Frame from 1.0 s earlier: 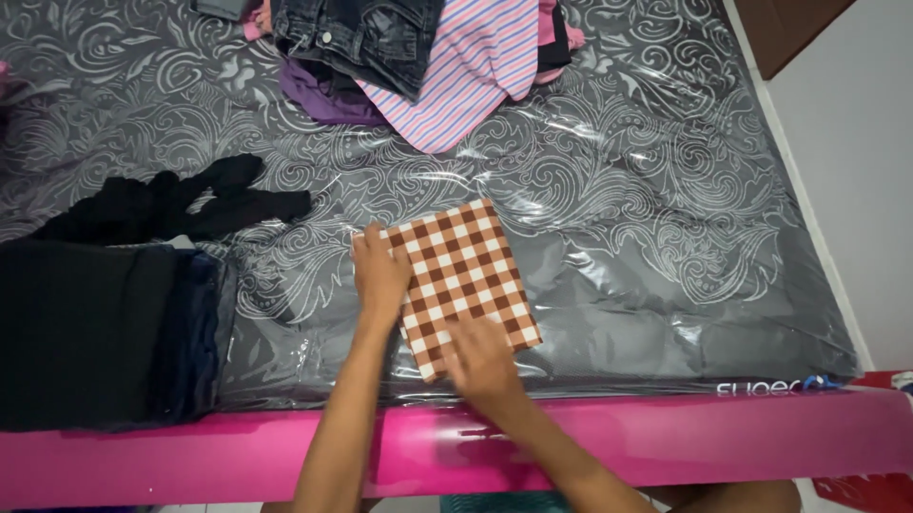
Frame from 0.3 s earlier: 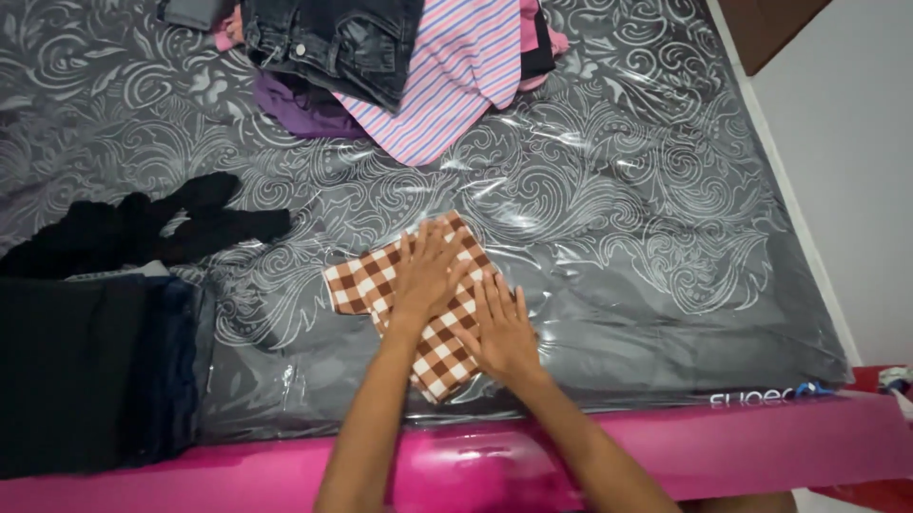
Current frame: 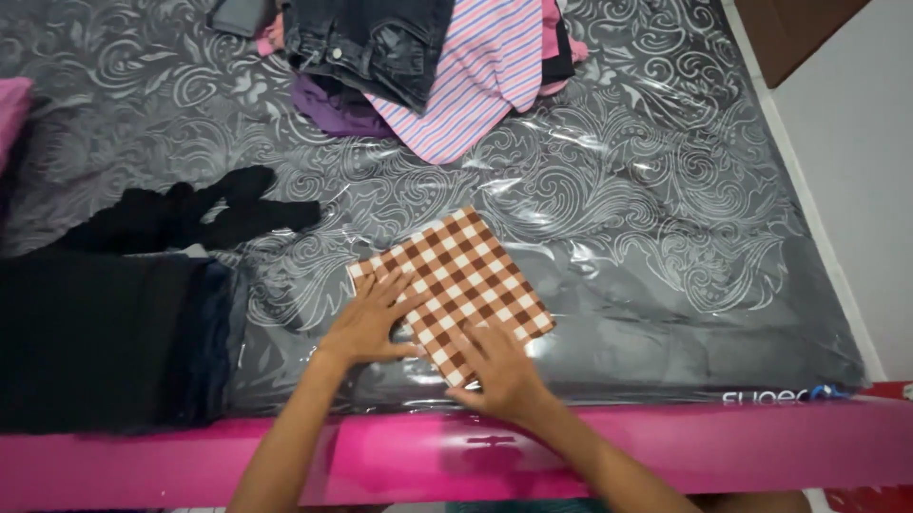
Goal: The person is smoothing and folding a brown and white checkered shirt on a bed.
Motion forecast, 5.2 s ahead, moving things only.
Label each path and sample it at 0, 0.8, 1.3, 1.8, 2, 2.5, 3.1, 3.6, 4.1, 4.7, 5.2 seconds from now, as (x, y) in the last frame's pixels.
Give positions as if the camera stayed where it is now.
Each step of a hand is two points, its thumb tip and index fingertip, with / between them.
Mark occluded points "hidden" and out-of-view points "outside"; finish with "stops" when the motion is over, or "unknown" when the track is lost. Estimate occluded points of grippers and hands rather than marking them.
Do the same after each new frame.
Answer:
brown and white checkered shirt: (459, 292) (463, 331) (523, 333) (529, 315) (529, 315) (529, 315) (529, 315) (521, 315) (505, 341) (504, 329) (504, 329)
left hand: (420, 346)/(427, 288) (396, 310)/(394, 301) (472, 259)/(467, 236) (524, 321)/(497, 279) (527, 316)/(501, 270) (539, 337)/(505, 285) (502, 295)/(473, 260) (480, 317)/(459, 310) (453, 349)/(443, 341) (499, 386)/(484, 344) (507, 316)/(485, 273)
right hand: (446, 388)/(455, 331) (527, 359)/(520, 345) (595, 264)/(591, 256) (545, 291)/(551, 260) (550, 284)/(559, 254) (533, 297)/(536, 264) (537, 315)/(539, 282) (573, 304)/(588, 302) (574, 323)/(579, 320) (522, 364)/(535, 326) (511, 311)/(519, 276)

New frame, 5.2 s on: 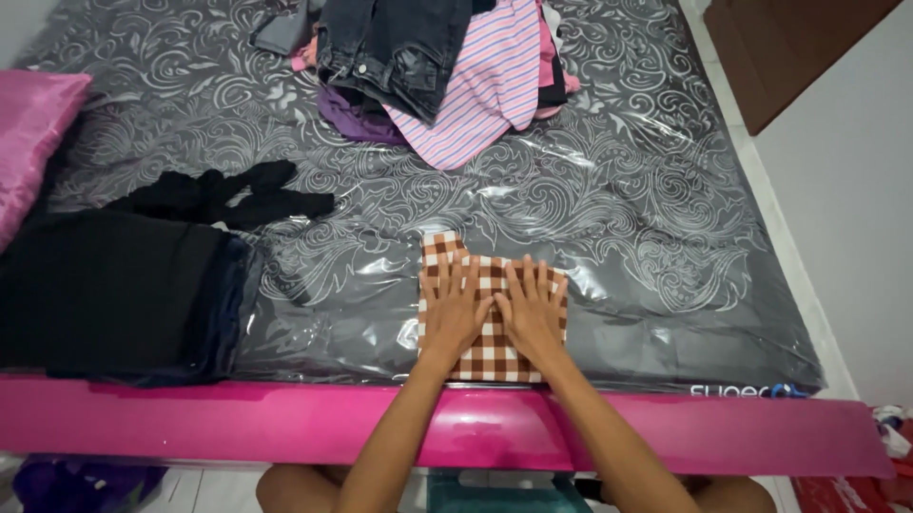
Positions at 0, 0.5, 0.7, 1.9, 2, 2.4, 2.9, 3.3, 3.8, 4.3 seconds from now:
brown and white checkered shirt: (492, 315) (492, 315) (492, 315) (492, 315) (492, 315) (492, 315) (487, 325) (437, 340) (126, 308) (103, 287)
left hand: (494, 297)/(477, 259) (491, 292)/(469, 254) (475, 316)/(444, 280) (479, 284)/(471, 255) (481, 274)/(469, 248) (472, 286)/(448, 250) (454, 319)/(434, 308) (378, 337)/(376, 330) (10, 326)/outside (5, 322)/outside
right hand: (498, 295)/(508, 265) (501, 291)/(507, 264) (519, 315)/(528, 280) (486, 291)/(488, 262) (485, 283)/(486, 258) (530, 277)/(540, 254) (522, 328)/(533, 332) (481, 329)/(489, 325) (180, 299)/(191, 272) (154, 308)/(194, 269)

